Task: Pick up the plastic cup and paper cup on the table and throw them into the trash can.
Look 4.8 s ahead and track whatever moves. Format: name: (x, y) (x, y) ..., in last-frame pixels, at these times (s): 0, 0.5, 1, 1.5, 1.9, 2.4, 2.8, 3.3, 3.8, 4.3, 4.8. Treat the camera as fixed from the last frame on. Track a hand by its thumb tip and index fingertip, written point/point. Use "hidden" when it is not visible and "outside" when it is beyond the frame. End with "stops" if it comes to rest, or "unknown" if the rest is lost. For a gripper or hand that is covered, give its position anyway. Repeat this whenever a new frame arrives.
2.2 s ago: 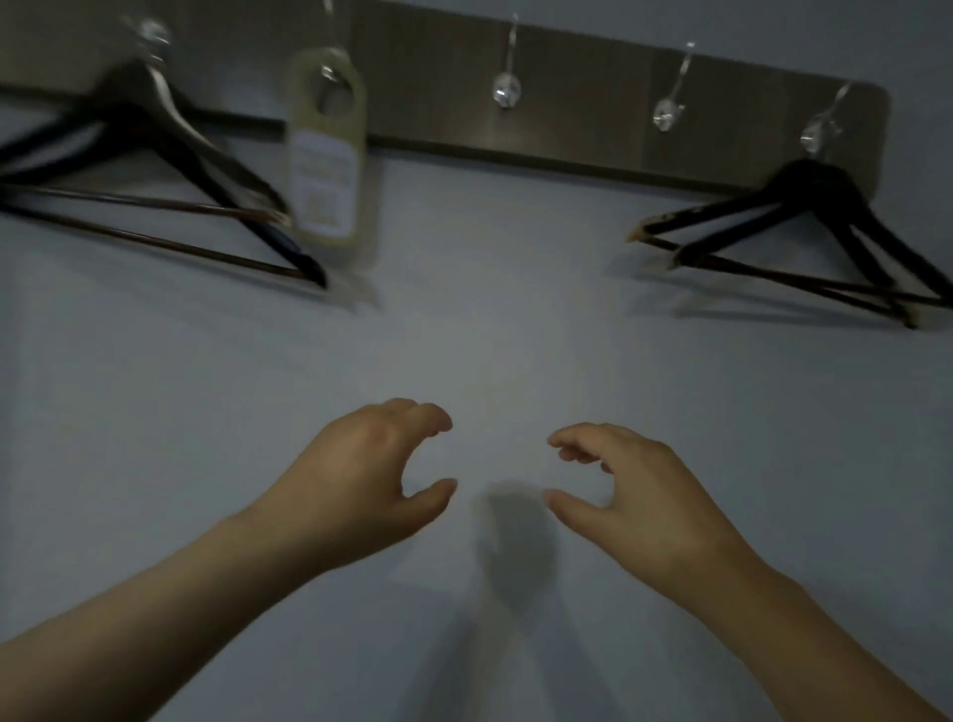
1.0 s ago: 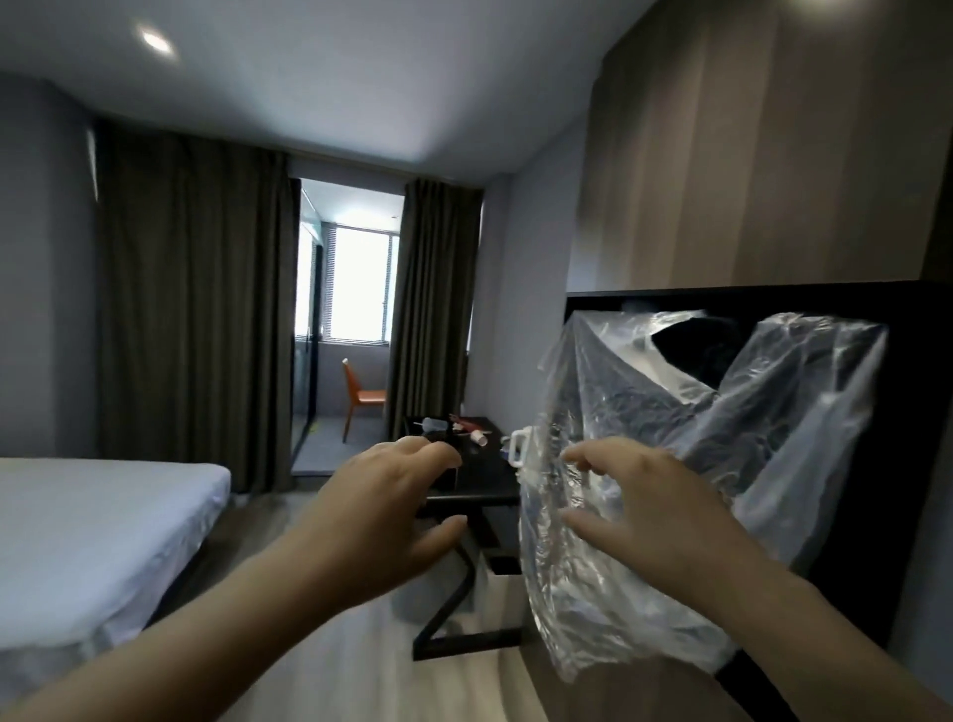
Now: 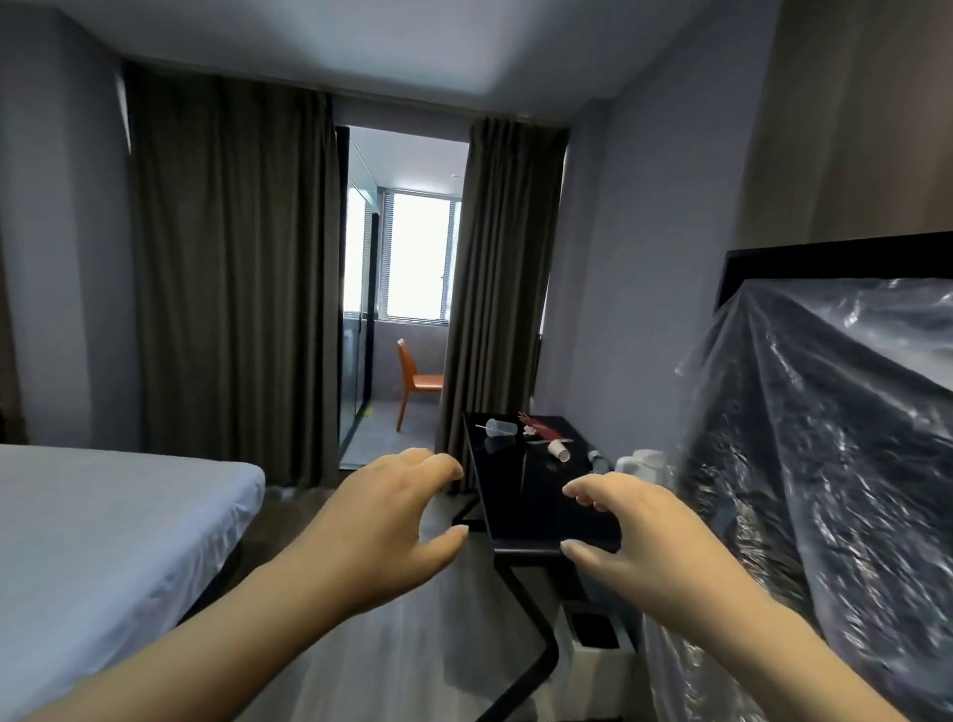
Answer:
left hand: (479, 523)/(475, 466) (468, 427)/(470, 403) (493, 398)/(494, 384) (477, 385)/(481, 375) (468, 384)/(472, 377) (474, 374)/(479, 369) (483, 374)/(486, 372) (489, 382)/(494, 381) (506, 398)/(510, 398) (510, 423)/(513, 420) (505, 428)/(506, 422)
right hand: (557, 538)/(551, 476) (508, 443)/(511, 418) (520, 413)/(522, 398) (499, 401)/(505, 392) (490, 396)/(497, 389) (499, 385)/(505, 381) (504, 387)/(512, 385) (509, 395)/(519, 395) (535, 419)/(547, 419) (548, 445)/(565, 443) (545, 430)/(559, 438)

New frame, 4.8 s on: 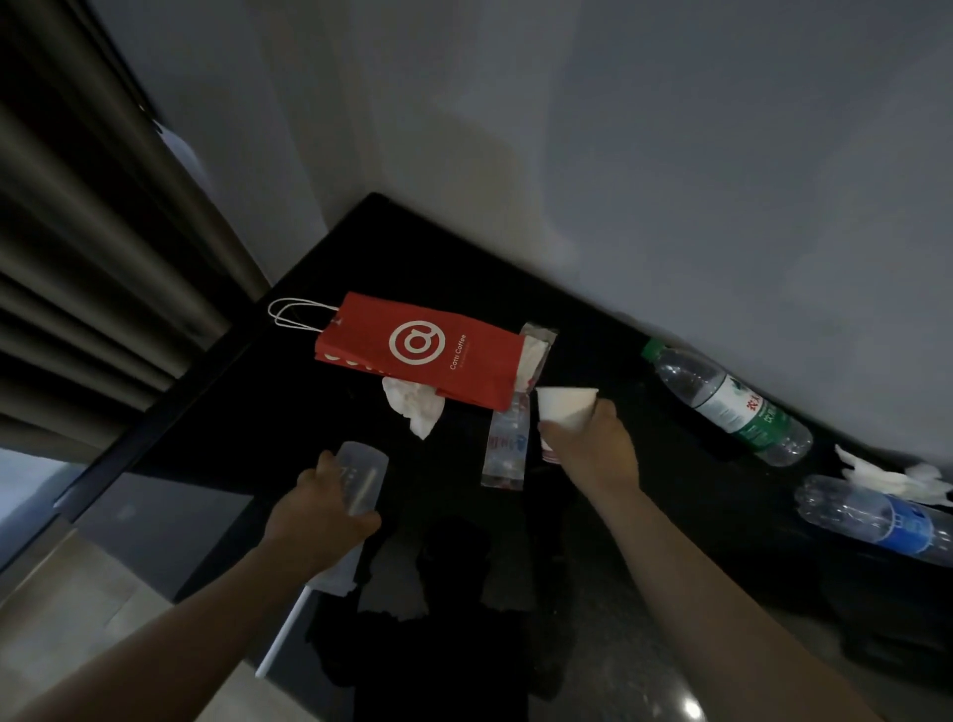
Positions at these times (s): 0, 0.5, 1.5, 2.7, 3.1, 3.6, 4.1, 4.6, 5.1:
clear plastic cup with straw: (347, 517) (339, 517) (292, 534) (329, 512) (336, 511) (431, 539) outside hidden hidden
white paper cup: (566, 415) (532, 404) (392, 420) (518, 414) (571, 451) (761, 687) hidden hidden hidden
crumpled white tissue: (414, 405) (414, 405) (415, 391) (563, 413) (565, 404) (714, 596) hidden hidden hidden
clear plastic wrapper: (515, 411) (515, 411) (515, 411) (530, 370) (542, 426) (685, 598) hidden hidden hidden
left hand: (380, 511)/(323, 447) (366, 502)/(328, 462) (319, 520)/(276, 468) (355, 503)/(320, 466) (363, 512)/(330, 456) (469, 549)/(458, 475) outside unknown
right hand: (540, 423)/(586, 406) (492, 422)/(572, 382) (383, 460)/(399, 410) (499, 452)/(541, 417) (523, 481)/(574, 465) (646, 652)/(730, 665) unknown

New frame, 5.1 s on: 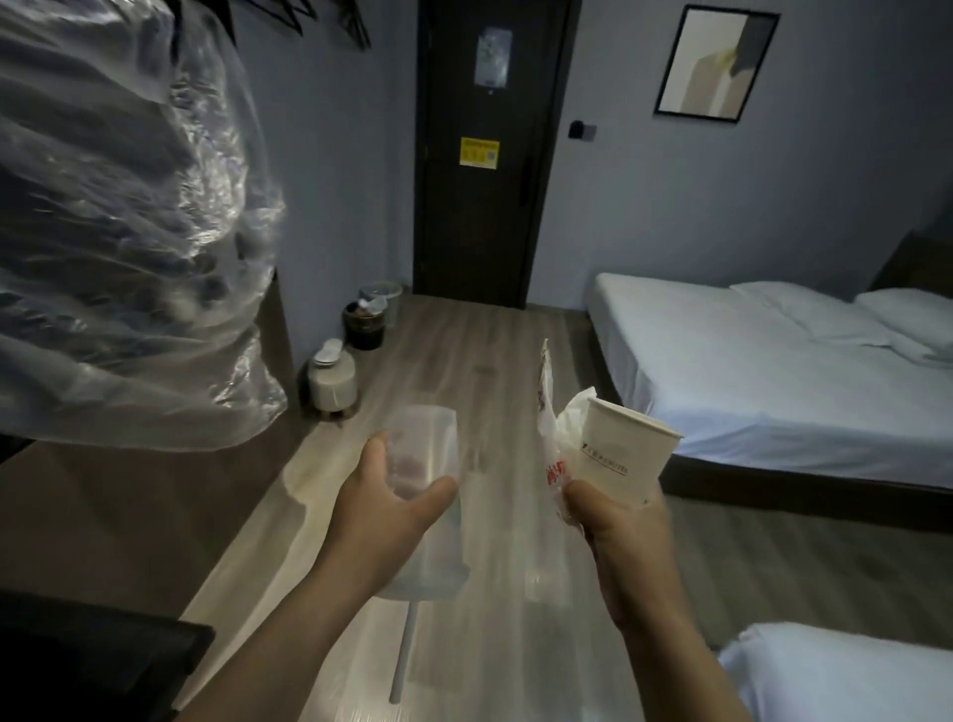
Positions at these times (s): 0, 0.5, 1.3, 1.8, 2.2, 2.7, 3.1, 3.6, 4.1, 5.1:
clear plastic cup with straw: (421, 502) (505, 328) (529, 253) (475, 219) (450, 207) (419, 201) (391, 190) (377, 210) (364, 255) (358, 312)
white paper cup: (624, 453) (627, 305) (600, 233) (529, 203) (496, 192) (462, 186) (428, 186) (406, 203) (387, 240) (371, 305)
crumpled white tissue: (573, 418) (597, 297) (581, 229) (514, 201) (484, 190) (450, 185) (419, 187) hidden hidden (379, 305)
clear plastic wrapper: (549, 429) (580, 293) (576, 227) (509, 200) (480, 190) (448, 187) (417, 188) (398, 207) (382, 248) (372, 316)
left hand: (458, 475)/(410, 431) (521, 313)/(500, 295) (538, 246)/(521, 235) (483, 213)/(469, 206) (455, 203)/(443, 197) (423, 196)/(411, 193) (398, 182)/(385, 189) (382, 205)/(371, 204) (370, 245)/(356, 253) (363, 306)/(347, 306)
right hand: (554, 488)/(573, 456) (590, 326)/(596, 314) (582, 243)/(580, 240) (514, 214)/(519, 205) (486, 197)/(488, 197) (452, 191)/(455, 191) (421, 193)/(423, 188) (402, 209)/(402, 205) (385, 240)/(387, 249) (370, 307)/(377, 309)

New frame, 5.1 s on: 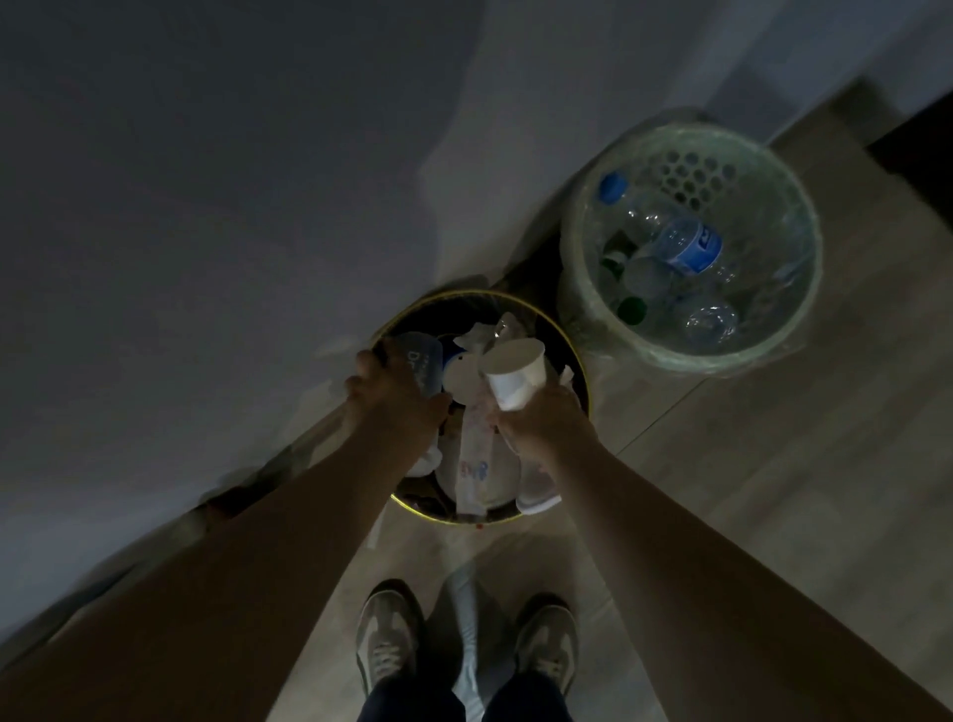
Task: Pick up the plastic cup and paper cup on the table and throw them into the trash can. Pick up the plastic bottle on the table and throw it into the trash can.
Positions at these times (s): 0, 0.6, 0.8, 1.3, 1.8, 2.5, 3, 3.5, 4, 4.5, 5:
clear plastic cup with straw: (417, 395) (409, 396) (398, 407) (398, 407) hidden hidden hidden hidden hidden hidden hidden
crumpled white tissue: (563, 381) (539, 418) (539, 418) (539, 418) hidden hidden hidden hidden hidden hidden hidden
left hand: (449, 390)/(383, 335) (417, 367)/(384, 340) (396, 420)/(366, 376) unknown
right hand: (490, 405)/(536, 394) (540, 431)/(558, 416) (568, 486)/(579, 459) unknown

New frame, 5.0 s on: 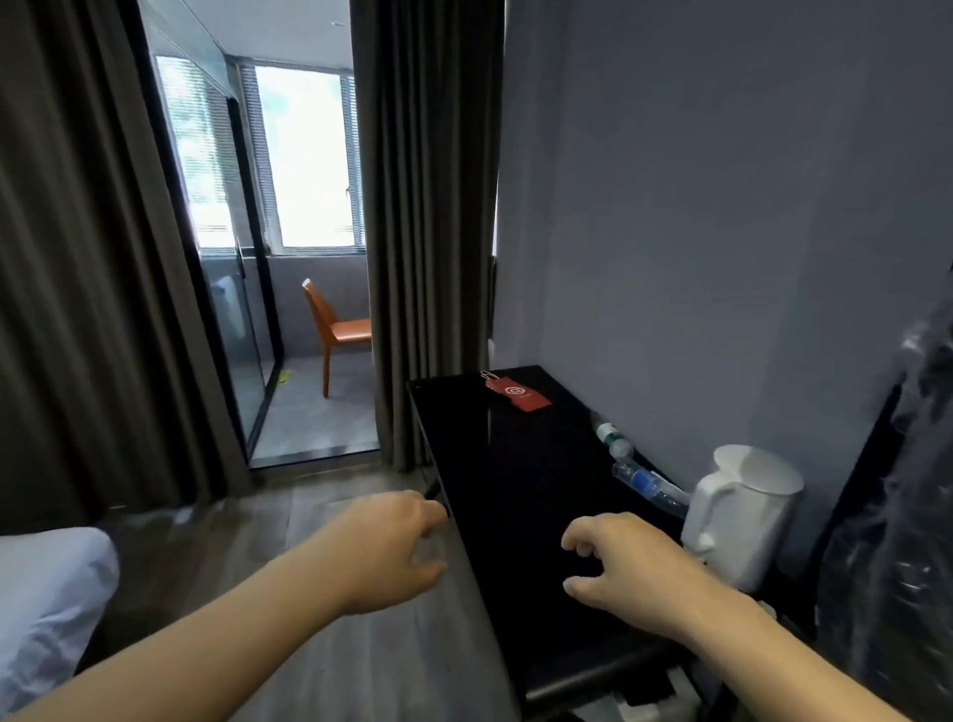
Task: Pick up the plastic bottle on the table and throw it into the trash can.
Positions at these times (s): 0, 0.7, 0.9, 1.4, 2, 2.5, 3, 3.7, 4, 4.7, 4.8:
green-label plastic bottle: (612, 436) (612, 436) (612, 436) (612, 436) (612, 436) (608, 436) (581, 447) (550, 437) (547, 448) (403, 706) outside
blue-label plastic bottle: (649, 485) (649, 485) (649, 485) (649, 485) (650, 480) (646, 502) (638, 506) (569, 489) (551, 500) outside outside
left hand: (457, 554)/(451, 522) (452, 422)/(464, 412) (465, 411)/(476, 404) (531, 391)/(538, 389) (580, 420)/(591, 421) (602, 441)/(626, 435) (595, 458)/(603, 447) (571, 431)/(574, 433) (566, 441)/(576, 447) outside outside
right hand: (556, 574)/(550, 532) (518, 459)/(529, 448) (537, 450)/(548, 441) (595, 445)/(613, 439) (634, 472)/(656, 466) (627, 487)/(661, 475) (615, 482)/(647, 487) (567, 453)/(578, 475) (553, 459)/(562, 480) outside outside

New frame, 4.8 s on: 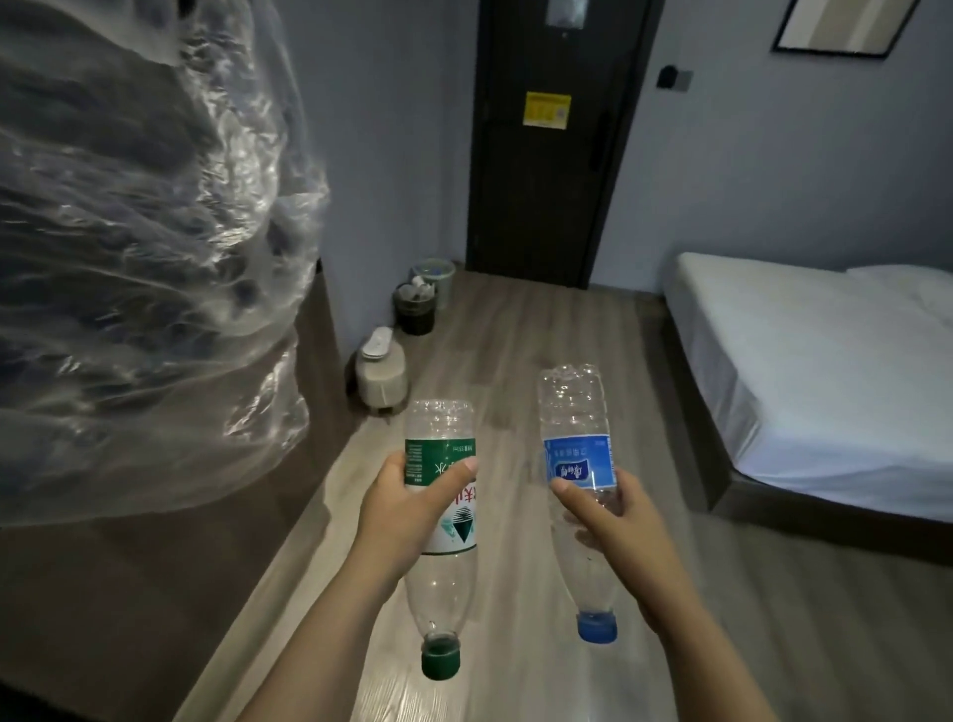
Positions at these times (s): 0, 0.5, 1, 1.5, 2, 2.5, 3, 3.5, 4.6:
green-label plastic bottle: (441, 531) (475, 323) (497, 260) (487, 214) (460, 181) (457, 170) (446, 177) (436, 188) (434, 234)
blue-label plastic bottle: (582, 499) (572, 330) (569, 258) (537, 221) (506, 194) (499, 177) (488, 177) (474, 183) (461, 227)
left hand: (473, 465)/(448, 452) (497, 288)/(482, 301) (512, 233)/(496, 247) (496, 199)/(484, 208) (469, 166)/(462, 179) (463, 161)/(457, 165) (451, 168)/(444, 174) (444, 180)/(435, 188) (433, 230)/(426, 234)
right hand: (555, 481)/(571, 474) (552, 306)/(565, 309) (559, 233)/(564, 243) (529, 207)/(536, 206) (497, 178)/(501, 184) (493, 163)/(497, 165) (482, 164)/(488, 167) (468, 170)/(473, 174) (454, 216)/(459, 221)

